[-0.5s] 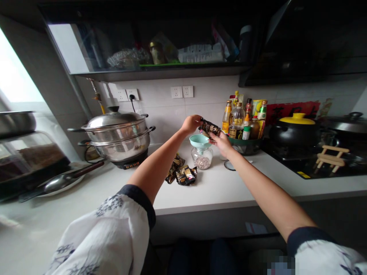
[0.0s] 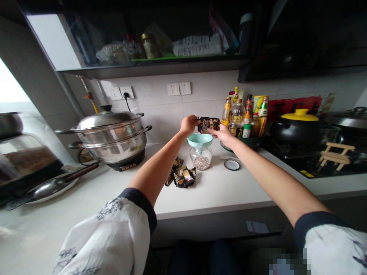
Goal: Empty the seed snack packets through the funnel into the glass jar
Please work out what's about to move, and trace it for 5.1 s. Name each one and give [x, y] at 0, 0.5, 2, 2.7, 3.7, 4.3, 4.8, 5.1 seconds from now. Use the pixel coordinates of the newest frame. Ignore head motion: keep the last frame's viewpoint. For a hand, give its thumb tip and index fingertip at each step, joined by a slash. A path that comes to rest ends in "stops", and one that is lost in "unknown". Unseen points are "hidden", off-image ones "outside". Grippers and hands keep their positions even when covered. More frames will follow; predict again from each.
left hand: [199, 122]/[197, 123] [199, 123]/[195, 126] [199, 129]/[196, 123] [190, 130]/[192, 130] [189, 142]/[191, 138] [195, 144]/[192, 136] stops

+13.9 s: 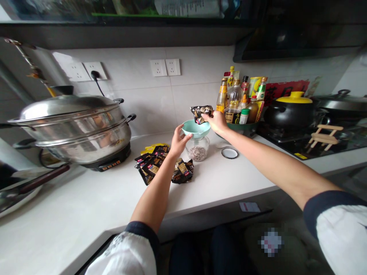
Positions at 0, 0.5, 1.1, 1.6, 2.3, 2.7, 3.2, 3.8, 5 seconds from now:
right hand: [200, 118]/[203, 119] [201, 115]/[204, 117] [201, 118]/[205, 120] [200, 117]/[204, 119] [198, 118]/[200, 115] [195, 121]/[198, 120] [195, 117]/[197, 122] [197, 122]/[198, 120] [193, 121]/[196, 117]

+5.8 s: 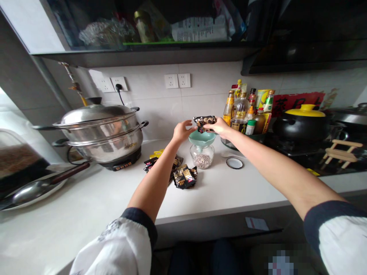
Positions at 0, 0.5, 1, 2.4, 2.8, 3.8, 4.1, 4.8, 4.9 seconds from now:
right hand: [201, 128]/[204, 122] [208, 128]/[210, 122] [206, 125]/[210, 123] [215, 121]/[213, 120] [216, 121]/[214, 120] [215, 122]/[212, 121] [215, 122]/[213, 121] [204, 124]/[206, 122] [202, 126]/[206, 125]

